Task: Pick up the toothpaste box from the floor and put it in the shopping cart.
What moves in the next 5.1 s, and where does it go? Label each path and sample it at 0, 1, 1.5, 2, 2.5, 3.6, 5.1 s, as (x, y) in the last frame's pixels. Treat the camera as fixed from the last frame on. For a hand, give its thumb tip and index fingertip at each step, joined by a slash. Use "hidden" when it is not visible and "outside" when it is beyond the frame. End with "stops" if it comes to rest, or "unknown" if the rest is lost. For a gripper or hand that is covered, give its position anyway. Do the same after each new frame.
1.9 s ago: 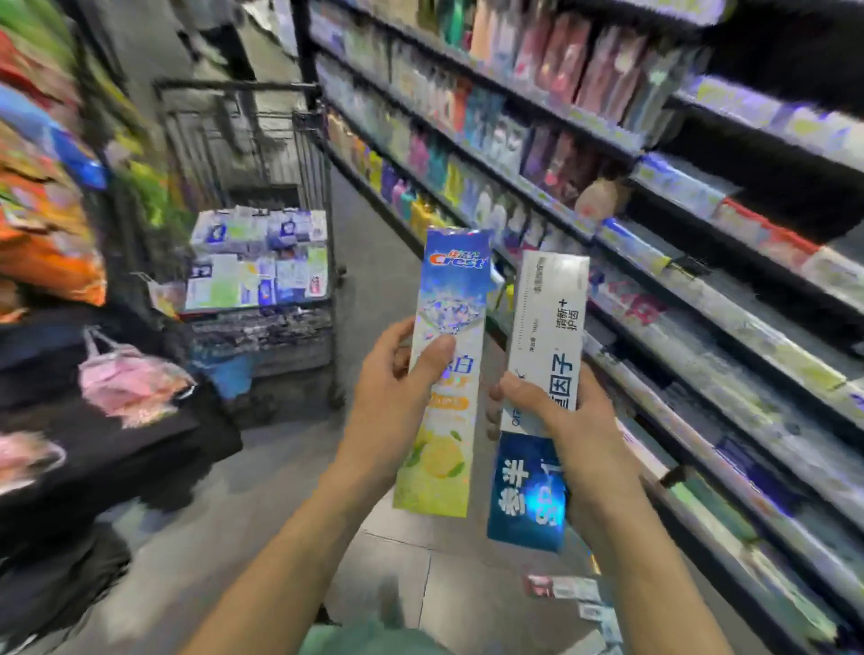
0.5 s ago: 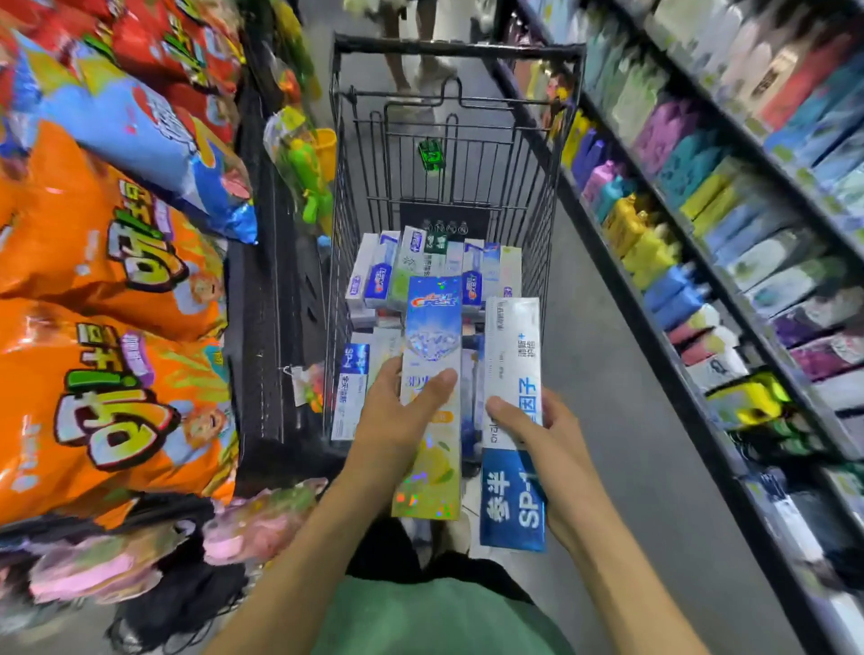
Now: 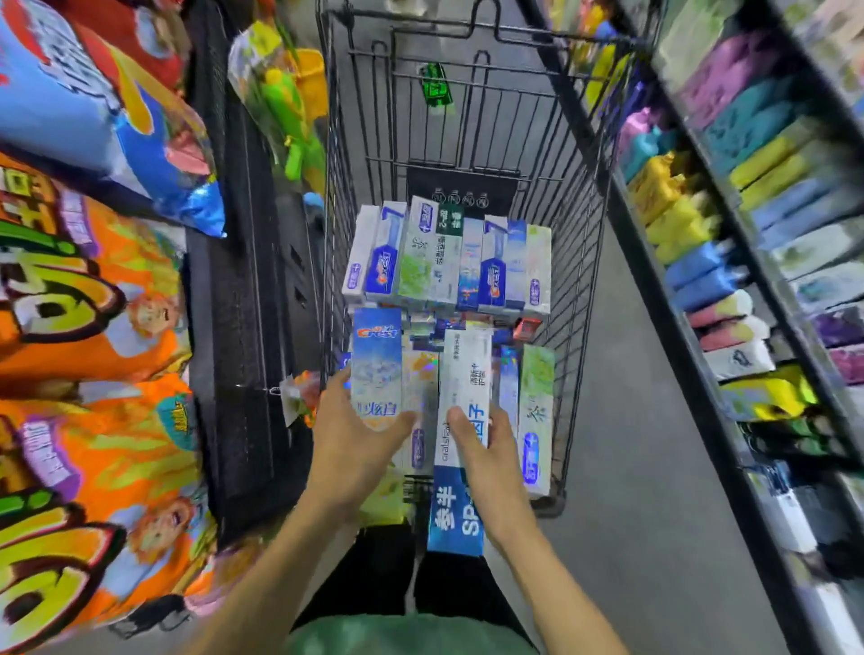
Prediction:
blue and yellow Crest toothpaste box: (378, 409) (348, 400) (347, 391) stops
blue and white SP-1 toothpaste box: (462, 439) (415, 418) (391, 406) (388, 396) stops
left hand: (413, 410)/(377, 368) (353, 421)/(322, 399) (337, 426)/(313, 404) (342, 431)/(315, 395) (521, 431)/(509, 369) outside outside
right hand: (449, 400)/(465, 387) (403, 393)/(424, 388) (394, 389)/(404, 386) (404, 388)/(419, 373) (558, 440)/(590, 414) unknown

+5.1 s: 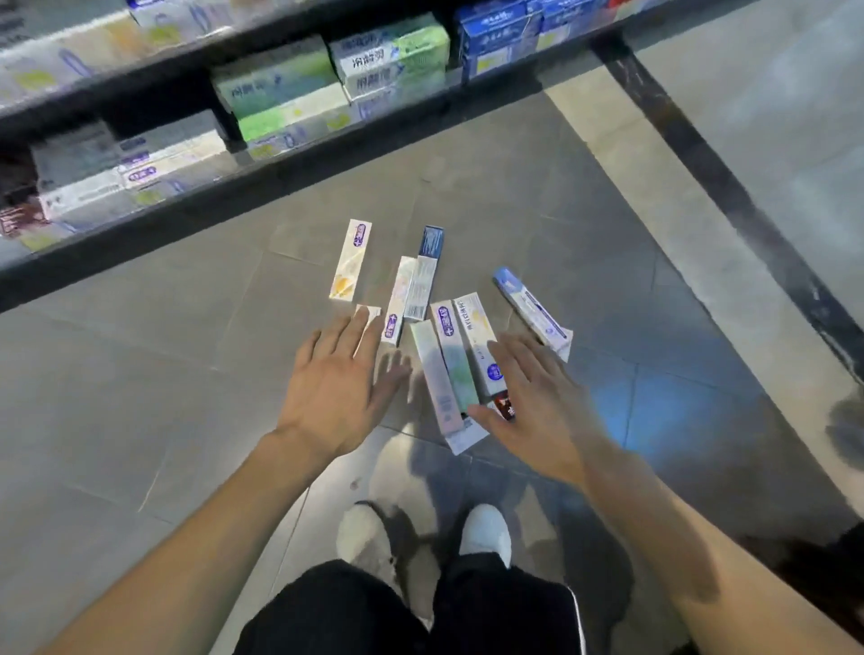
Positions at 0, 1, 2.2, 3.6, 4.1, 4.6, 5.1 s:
maroon and white SP-1 toothpaste box: (367, 319) (365, 354) hidden hidden hidden hidden hidden
left hand: (398, 364)/(371, 327) (378, 373)/(349, 362) unknown
right hand: (470, 403)/(496, 359) (422, 376)/(444, 364) unknown

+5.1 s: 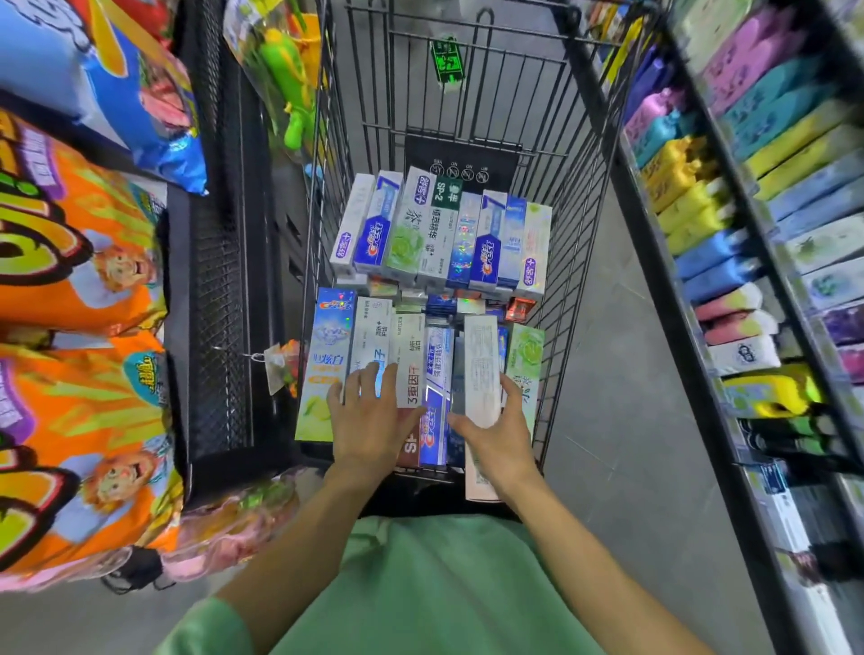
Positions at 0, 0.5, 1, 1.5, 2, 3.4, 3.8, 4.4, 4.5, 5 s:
pale pink tea toothpaste box: (482, 402) (444, 389) (443, 372) stops
left hand: (418, 416)/(384, 377) (393, 406)/(373, 360) (401, 399)/(383, 356) (499, 461)/(495, 419) outside outside outside outside outside outside
right hand: (440, 413)/(491, 371) (430, 412)/(454, 368) (442, 408)/(453, 367) (574, 511)/(612, 479) outside outside outside outside outside outside

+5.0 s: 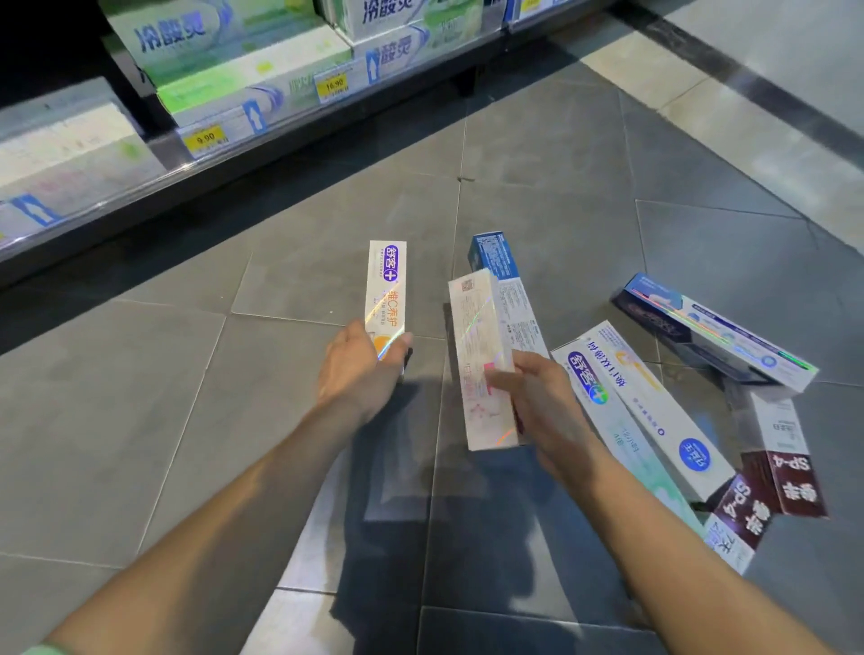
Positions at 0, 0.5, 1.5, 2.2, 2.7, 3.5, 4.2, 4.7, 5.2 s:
white holographic toothpaste box with pink print: (482, 359) (496, 314) hidden hidden hidden hidden hidden hidden hidden
left hand: (407, 334)/(372, 329) (413, 308)/(379, 313) unknown
right hand: (490, 373)/(480, 366) (499, 327)/(485, 326) unknown

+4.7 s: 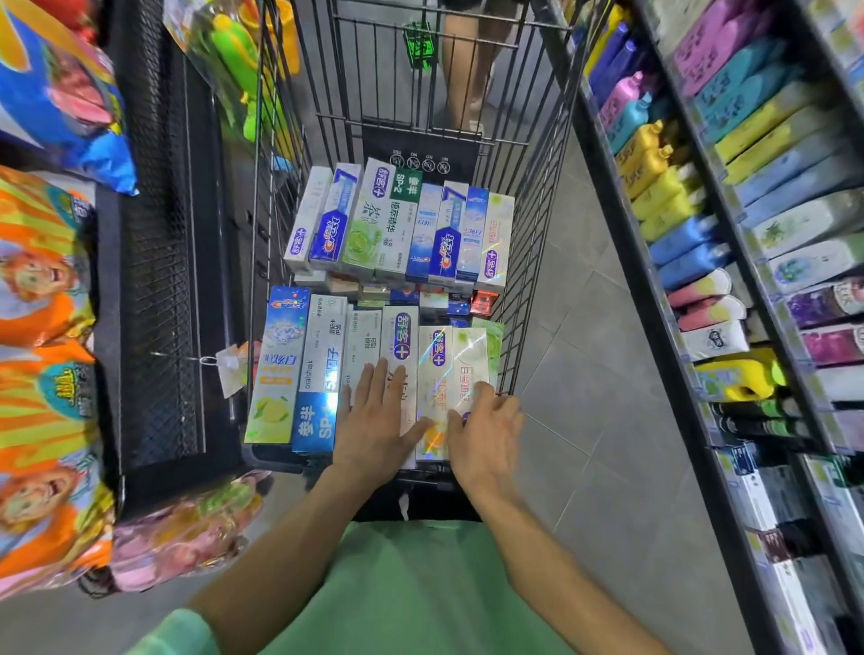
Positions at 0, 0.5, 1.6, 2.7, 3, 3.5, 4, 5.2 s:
left hand: (427, 413)/(394, 361) (424, 415)/(398, 362) (583, 583)/(618, 506) outside outside outside outside outside
right hand: (455, 410)/(478, 387) (467, 424)/(478, 394) (625, 610)/(672, 608) outside outside outside outside outside

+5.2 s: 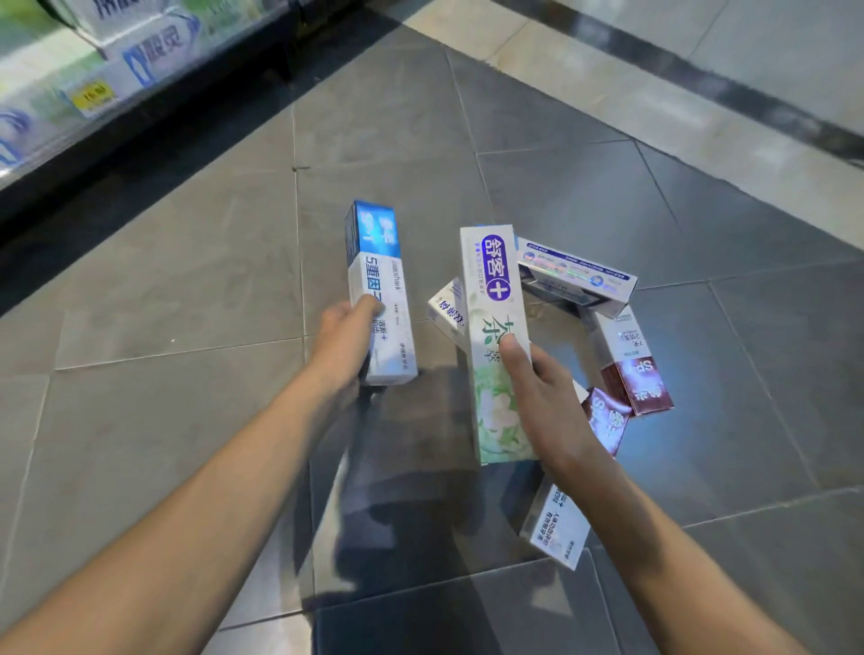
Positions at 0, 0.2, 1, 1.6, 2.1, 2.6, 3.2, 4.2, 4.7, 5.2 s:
blue and white SP-1 toothpaste box: (381, 293) (387, 265) hidden hidden hidden hidden hidden hidden hidden hidden
white and green tea toothpaste box: (498, 344) (498, 304) hidden hidden hidden hidden hidden hidden hidden hidden
left hand: (378, 312)/(388, 314) (376, 297)/(390, 293) unknown
right hand: (507, 335)/(485, 348) (499, 301)/(479, 311) unknown

